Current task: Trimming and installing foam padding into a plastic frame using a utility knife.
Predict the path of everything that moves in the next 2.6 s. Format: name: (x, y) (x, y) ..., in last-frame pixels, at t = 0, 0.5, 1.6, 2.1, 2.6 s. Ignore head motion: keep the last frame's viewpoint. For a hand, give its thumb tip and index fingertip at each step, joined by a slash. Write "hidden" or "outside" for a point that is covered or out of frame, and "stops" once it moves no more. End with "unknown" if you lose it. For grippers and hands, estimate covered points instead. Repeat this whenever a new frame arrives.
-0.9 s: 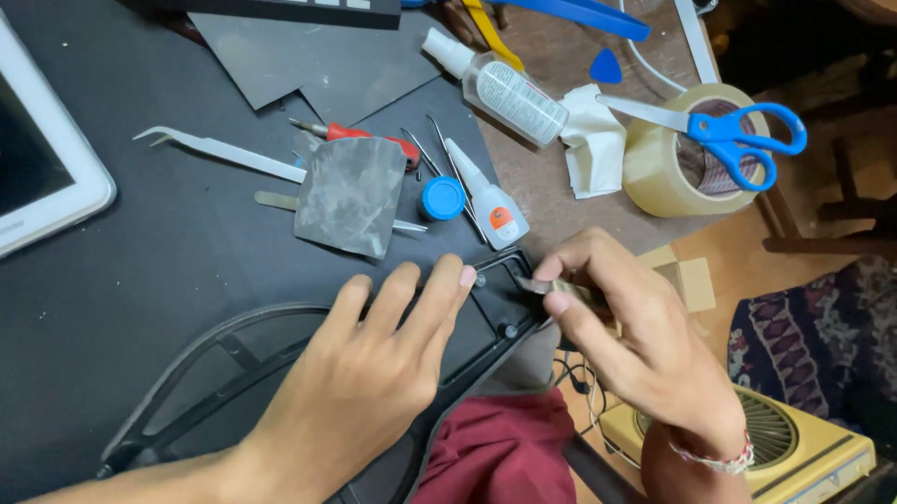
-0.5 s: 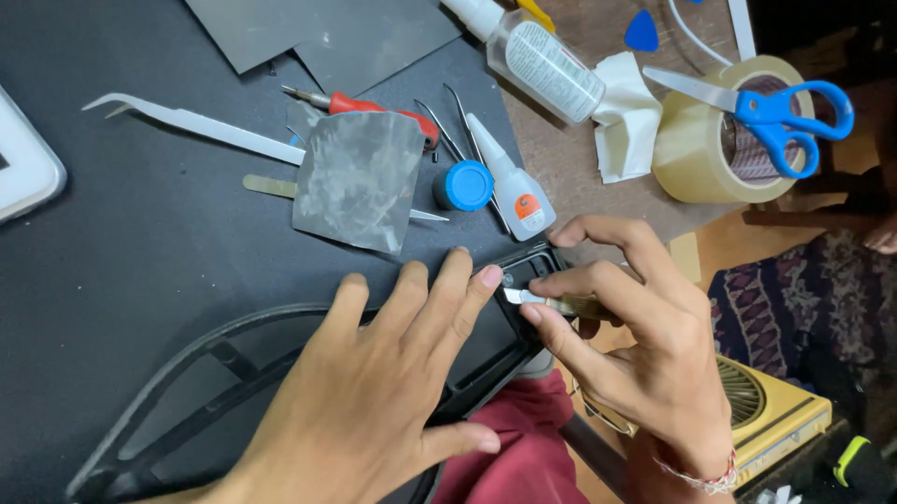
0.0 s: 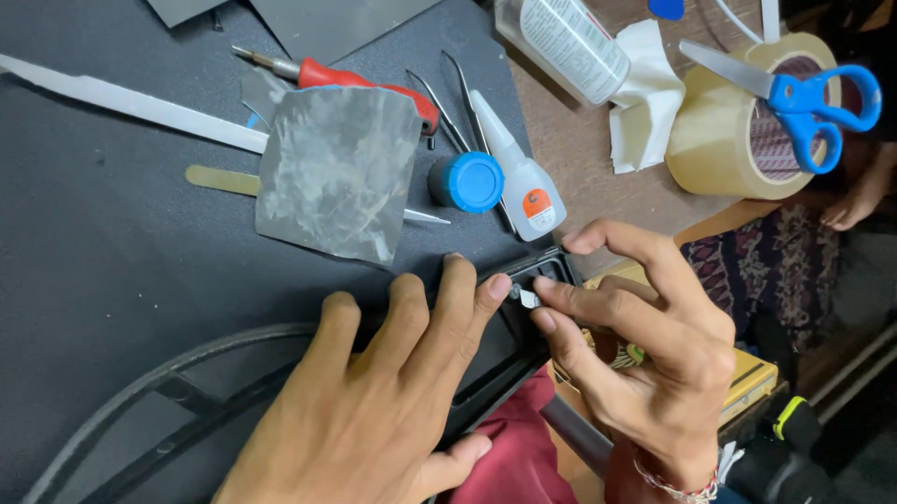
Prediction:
small utility knife: (534, 300) (516, 309) (512, 306) (516, 304) (523, 310)
black plastic frame: (308, 406) (289, 403) (284, 400) (286, 402) (290, 396)
left hand: (495, 437)/(494, 270) (479, 445)/(480, 268) (472, 438)/(472, 269) (476, 441)/(475, 268) (477, 452)/(463, 294)
right hand: (538, 303)/(546, 291) (518, 309)/(520, 290) (519, 308)/(511, 286) (525, 305)/(514, 283) (535, 324)/(518, 302)

